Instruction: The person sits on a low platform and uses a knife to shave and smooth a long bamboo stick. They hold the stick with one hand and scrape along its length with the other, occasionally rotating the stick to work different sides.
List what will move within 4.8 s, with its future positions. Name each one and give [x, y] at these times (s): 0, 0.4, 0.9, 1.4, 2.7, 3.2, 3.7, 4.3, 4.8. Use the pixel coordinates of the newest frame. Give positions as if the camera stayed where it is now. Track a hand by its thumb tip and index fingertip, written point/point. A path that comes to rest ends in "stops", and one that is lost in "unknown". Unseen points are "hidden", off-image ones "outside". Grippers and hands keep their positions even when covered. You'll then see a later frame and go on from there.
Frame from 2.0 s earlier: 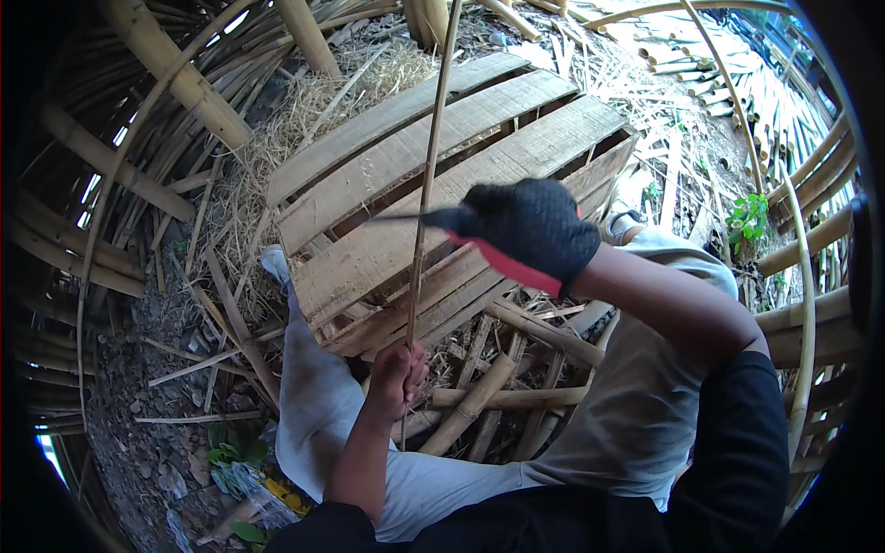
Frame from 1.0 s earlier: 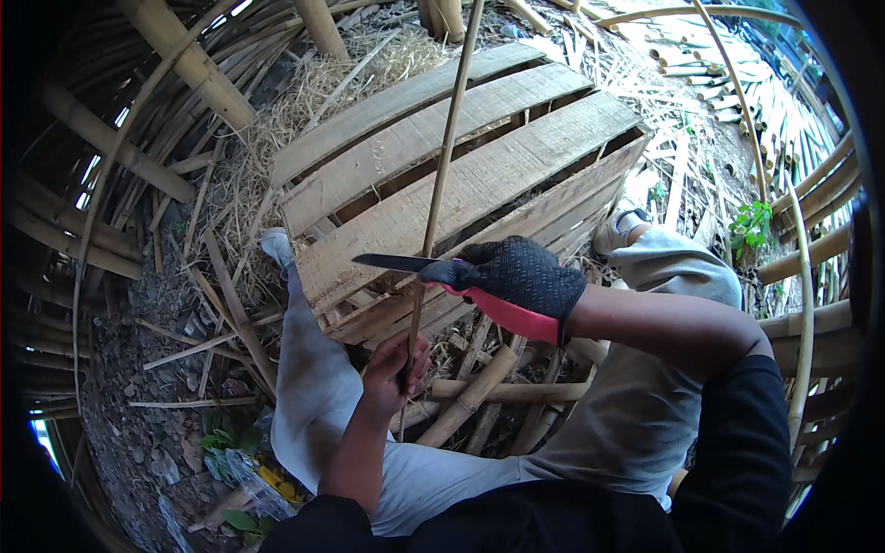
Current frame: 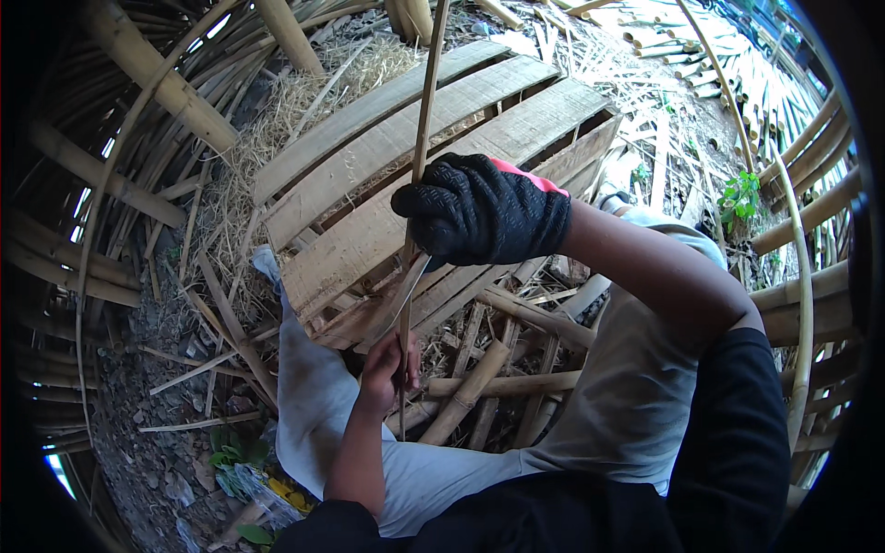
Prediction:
long bamboo stick: [419, 166] [449, 198] [458, 194] [461, 196] [456, 206] [459, 207] [466, 206] stops
knife with pink handle: [419, 267] [447, 137] [477, 77] [488, 93] [470, 119] [520, 28] [515, 63] [476, 176] [478, 177]
left hand: [394, 345]/[412, 352] [413, 351]/[423, 367] [419, 347]/[427, 365] [418, 348]/[425, 367] [417, 343]/[432, 366] [419, 343]/[435, 368] stops
right hand: [431, 252]/[414, 216] [456, 140]/[468, 112] [495, 96]/[501, 96] [516, 114]/[513, 109] [491, 139]/[499, 145] [509, 109]/[508, 128] [501, 161]/[494, 165] [499, 165]/[509, 186] [487, 205]/[508, 228]

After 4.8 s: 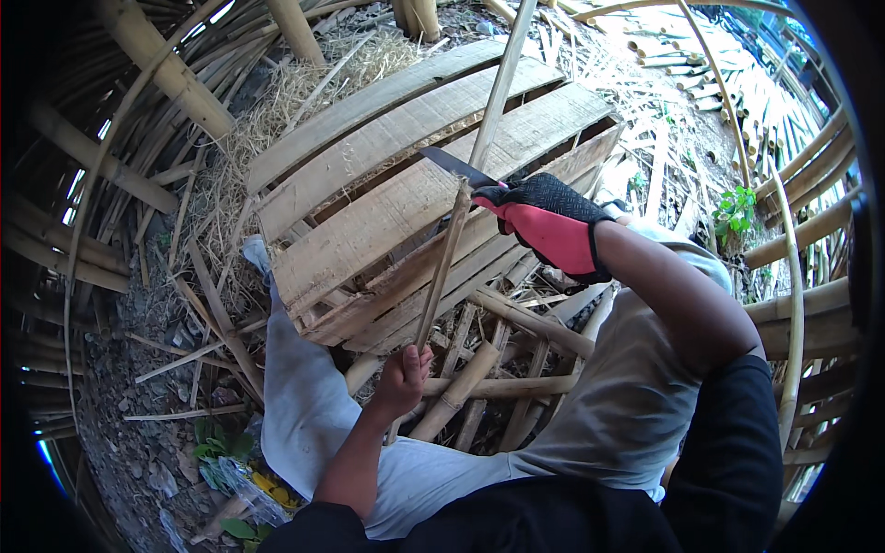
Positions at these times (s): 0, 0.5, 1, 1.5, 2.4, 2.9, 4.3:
long bamboo stick: [460, 210] [482, 208] [485, 211] [480, 214] [463, 211] [467, 210] [490, 207]
knife with pink handle: [477, 177] [488, 177] [498, 186] [499, 193] [488, 190] [489, 186] [510, 186]
right hand: [485, 206]/[504, 230] [511, 165]/[522, 185] [525, 180]/[531, 193] [525, 178]/[526, 194] [508, 214]/[520, 233] [528, 209]/[529, 213] [540, 167]/[540, 189]

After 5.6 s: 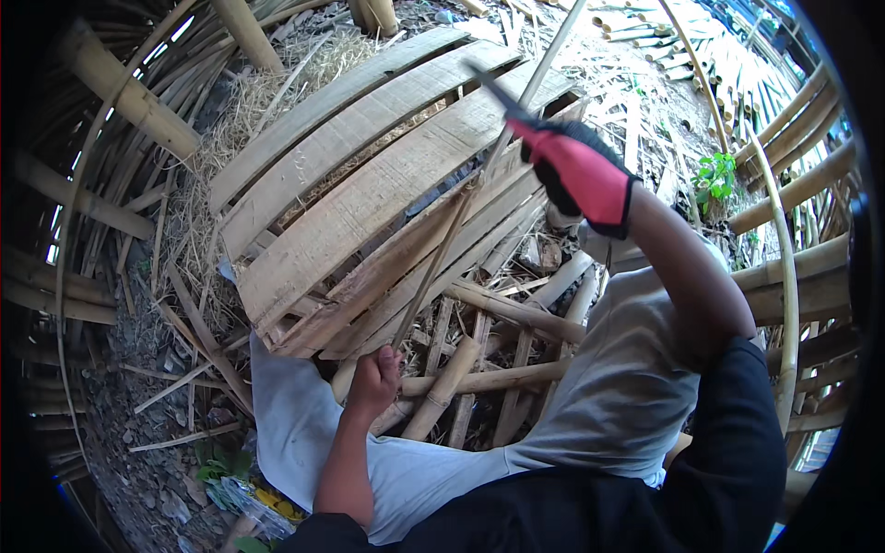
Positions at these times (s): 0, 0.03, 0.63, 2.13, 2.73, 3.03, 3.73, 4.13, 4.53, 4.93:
long bamboo stick: [469, 202] [470, 204] [466, 196] [318, 195] [310, 188] [302, 182] [260, 202] [221, 217] [236, 219] [230, 216]
knife with pink handle: [512, 106] [539, 80] [511, 109] [568, 81] [538, 100] [519, 91] [367, 211] [343, 235] [322, 254] [317, 181]
left hand: [390, 342]/[399, 365] [390, 341]/[399, 365] [390, 354]/[392, 374] [344, 361]/[367, 380] [341, 358]/[364, 378] [342, 359]/[364, 377] [336, 370]/[367, 381] [326, 381]/[359, 383] stops
right hand: [518, 151]/[527, 179] [524, 137]/[530, 173] [529, 132]/[523, 130] [571, 91]/[577, 94] [560, 121]/[543, 110] [554, 112]/[520, 84] [413, 220]/[373, 201] [385, 233]/[349, 232] [376, 235]/[326, 246] [361, 174]/[324, 173]

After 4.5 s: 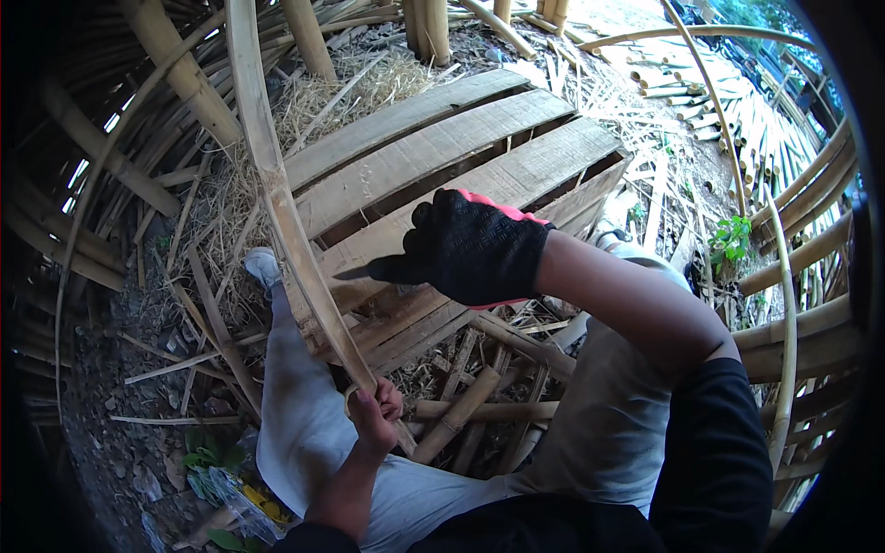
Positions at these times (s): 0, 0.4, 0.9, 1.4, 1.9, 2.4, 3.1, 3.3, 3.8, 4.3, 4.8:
long bamboo stick: [283, 221] [278, 217] [296, 214] [346, 206] [420, 207] [426, 208] [453, 215] [463, 218] [469, 224] [469, 235] [469, 241]
knife with pink handle: [376, 271] [374, 200] [377, 183] [504, 76] [452, 77] [439, 167] [445, 175] [467, 172] [425, 302] [492, 189] [483, 207]
left hand: [359, 391]/[384, 399] [356, 389]/[380, 398] [359, 387]/[383, 398] [376, 380]/[399, 398] [401, 376]/[408, 397] [410, 380]/[417, 401] [407, 377]/[413, 393] [413, 372]/[416, 393] [417, 365]/[420, 386] [412, 375]/[416, 393] [416, 375]/[421, 402]
right hand: [432, 261]/[381, 264] [419, 201]/[382, 193] [412, 184]/[382, 170] [501, 83]/[505, 76] [470, 97]/[482, 135] [461, 188]/[487, 218] [456, 188]/[492, 209] [483, 183]/[509, 220] [431, 286]/[470, 328] [516, 215]/[513, 213] [501, 230]/[505, 235]

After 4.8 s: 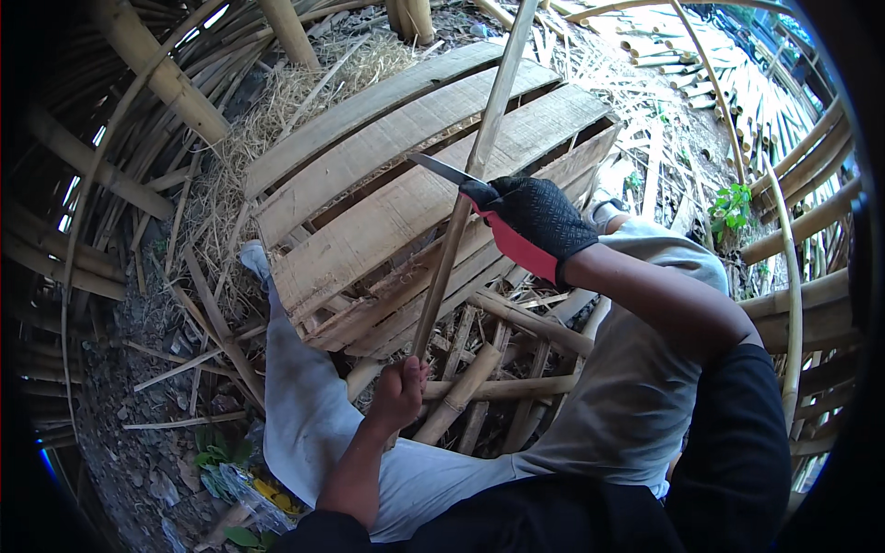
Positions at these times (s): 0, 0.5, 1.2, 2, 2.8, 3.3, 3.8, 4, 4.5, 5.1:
long bamboo stick: [459, 217] [471, 213] [476, 220] [477, 221] [305, 217] [348, 213] [377, 201] [377, 200] [374, 210] [380, 217]
knife with pink handle: [466, 181] [455, 223] [457, 247] [464, 247] [489, 238] [476, 191] [436, 145] [405, 123] [390, 130] [383, 127]
left hand: [413, 358]/[421, 385] [420, 355]/[430, 388] [417, 358]/[425, 393] [413, 361]/[428, 395] [338, 376]/[374, 382] [368, 372]/[382, 370] [359, 359]/[383, 375] [351, 348]/[375, 379] [355, 350]/[377, 385] [359, 351]/[376, 387]
right hand: [487, 203]/[492, 208] [476, 230]/[491, 240] [464, 251]/[473, 252] [483, 255]/[497, 254] [490, 257]/[501, 241] [493, 214]/[487, 203] [463, 165]/[460, 160] [434, 139]/[436, 146] [417, 142]/[434, 155] [402, 140]/[423, 162]

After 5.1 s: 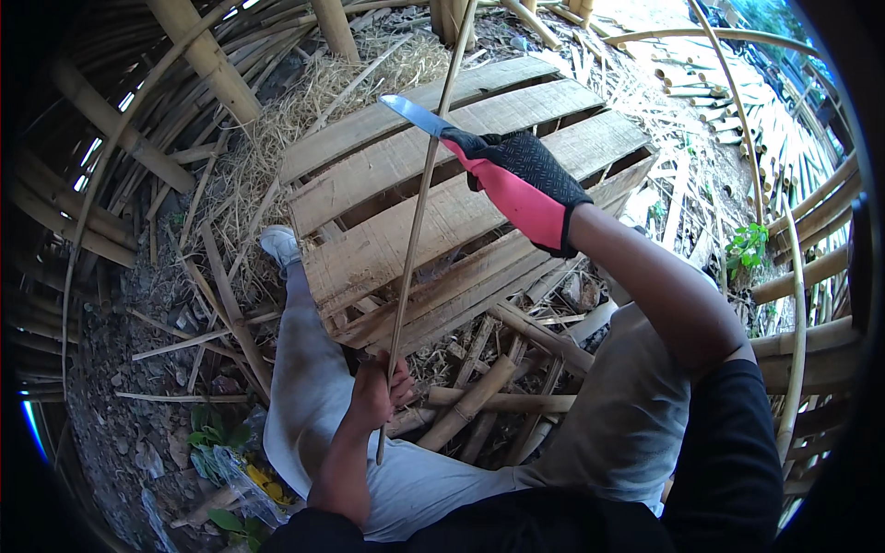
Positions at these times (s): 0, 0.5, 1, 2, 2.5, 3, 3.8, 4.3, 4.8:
long bamboo stick: [418, 218] [418, 216] [420, 218] [443, 223] [461, 224] [477, 228] stops
knife with pink handle: [440, 129] [434, 133] [449, 119] [460, 148] [471, 158] [472, 193] [479, 219] [457, 261] [455, 293]
left hand: [381, 350]/[393, 388] [378, 347]/[391, 386] [379, 347]/[391, 385] [394, 352]/[402, 389] [400, 359]/[406, 396] [412, 357]/[417, 395] [421, 355]/[423, 394] [433, 360]/[427, 389] [431, 366]/[422, 394]
right hand: [459, 145]/[474, 169] [468, 150]/[487, 170] [481, 147]/[497, 171] [496, 165]/[510, 182] [499, 184]/[509, 203] [499, 212]/[505, 218] [500, 226]/[515, 237] [485, 261]/[494, 261] [482, 274]/[496, 282]

